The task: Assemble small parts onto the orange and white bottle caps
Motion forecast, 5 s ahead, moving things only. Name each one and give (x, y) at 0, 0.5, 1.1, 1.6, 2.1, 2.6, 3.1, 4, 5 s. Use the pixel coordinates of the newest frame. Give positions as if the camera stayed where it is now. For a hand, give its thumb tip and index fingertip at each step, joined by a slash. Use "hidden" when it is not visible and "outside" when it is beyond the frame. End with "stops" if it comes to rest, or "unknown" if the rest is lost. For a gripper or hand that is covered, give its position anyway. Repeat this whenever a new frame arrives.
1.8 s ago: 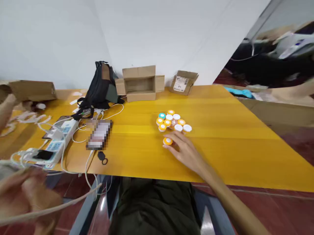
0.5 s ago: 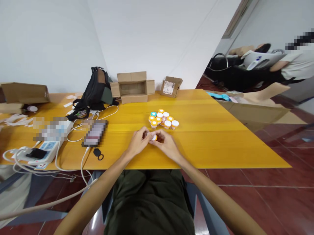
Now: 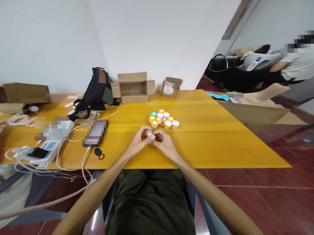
clear plastic cover: (149, 133) (151, 134) (148, 134) (149, 135) (148, 135) (147, 135) (144, 131) (135, 125) (135, 126)
left hand: (155, 136)/(153, 132) (155, 139)/(154, 132) (154, 141)/(152, 131) (154, 143)/(153, 129) (152, 138)/(152, 134) (153, 139)/(150, 134) (147, 130)/(146, 129) (139, 128)/(138, 122) (147, 138)/(147, 139)

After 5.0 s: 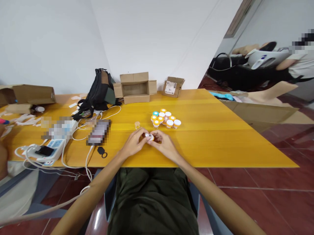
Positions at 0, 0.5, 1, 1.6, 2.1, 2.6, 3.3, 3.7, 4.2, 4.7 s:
small white patterned parts: (147, 135) (148, 138) (147, 138) (146, 136) (141, 131) stops
left hand: (149, 137)/(149, 138) (149, 138)/(150, 142) (150, 136)/(147, 144) (147, 133)/(145, 141) (144, 130)/(142, 132) (144, 132)/(145, 130) (144, 130)/(141, 130) (143, 130)/(140, 129) (142, 128)/(142, 130) (141, 129)/(143, 129)
right hand: (146, 141)/(148, 138) (146, 142)/(148, 139) (147, 143)/(149, 141) (149, 143)/(149, 141) (149, 140)/(147, 135) (149, 137)/(149, 132) (139, 128)/(141, 132) (141, 132)/(141, 132) (143, 131)/(144, 135) (143, 131)/(145, 136)

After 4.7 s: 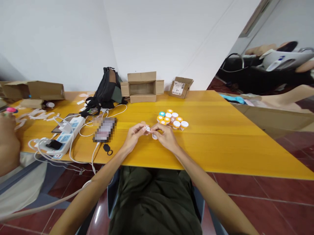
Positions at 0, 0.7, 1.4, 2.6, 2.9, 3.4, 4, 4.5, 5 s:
small white patterned parts: (148, 129) (148, 130) (146, 129) (146, 131) (145, 130) (143, 128) (140, 125) (141, 126) (142, 127)
bunch of orange and white caps: (172, 119) (172, 119) (172, 119) (172, 119) (172, 119) (172, 119) (172, 119) (174, 120) (186, 119)
left hand: (148, 128)/(149, 129) (150, 129)/(149, 130) (146, 125)/(146, 130) (149, 127)/(147, 131) (149, 127)/(147, 131) (148, 127)/(144, 129) (143, 124)/(142, 125) (144, 125)/(143, 126) (146, 126)/(145, 126)
right hand: (149, 130)/(150, 135) (148, 132)/(143, 128) (148, 129)/(147, 134) (147, 129)/(148, 135) (147, 130)/(148, 136) (148, 130)/(149, 135) (146, 132)/(144, 133) (151, 119)/(150, 116) (166, 118)/(165, 117)

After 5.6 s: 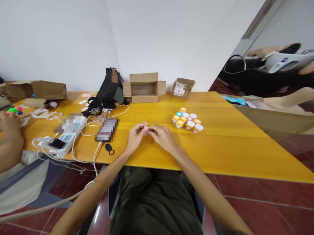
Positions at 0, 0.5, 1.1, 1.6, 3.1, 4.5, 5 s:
right hand: (148, 132)/(144, 133) (149, 131)/(145, 134) (148, 130)/(146, 135) (146, 131)/(145, 130) (148, 130)/(149, 130) (148, 128)/(151, 132) (148, 127)/(150, 132)

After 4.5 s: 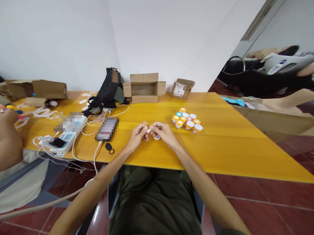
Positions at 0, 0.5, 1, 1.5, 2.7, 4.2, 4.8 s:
left hand: (150, 127)/(147, 133) (149, 126)/(147, 132) (149, 125)/(147, 132) (150, 126)/(146, 133) (150, 128)/(146, 133) (143, 132)/(145, 130) (153, 139)/(155, 136)
right hand: (148, 127)/(151, 132) (148, 127)/(150, 132) (148, 127)/(149, 131) (148, 128)/(149, 131) (148, 128)/(151, 130) (152, 139)/(154, 136) (152, 139)/(151, 137)

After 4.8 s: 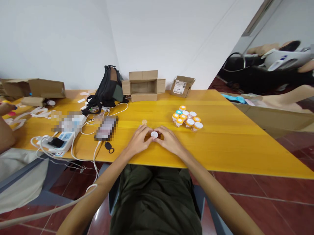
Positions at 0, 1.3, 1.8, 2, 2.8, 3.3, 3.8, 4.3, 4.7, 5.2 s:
white round cap: (154, 134) (153, 134) (153, 133) (149, 130) (141, 131) (142, 132) (141, 131) hidden hidden hidden
small white patterned parts: (148, 130) (148, 130) (148, 130) (148, 130) (148, 130) (148, 130) (148, 130) (150, 129) (153, 135) (154, 138)
left hand: (153, 137)/(154, 135) (154, 138)/(154, 135) (154, 135)/(153, 133) (151, 130)/(149, 130) (140, 133)/(141, 132) (142, 134)/(142, 133) (140, 134)/(141, 129) (151, 138)/(155, 133) (152, 137)/(157, 137) (152, 138)/(154, 140)
right hand: (152, 138)/(151, 136) (152, 139)/(154, 133) (152, 140)/(154, 134) (152, 140)/(154, 134) (156, 137)/(158, 134) (156, 137)/(158, 134) (156, 138)/(157, 135) (153, 138)/(155, 135) stops

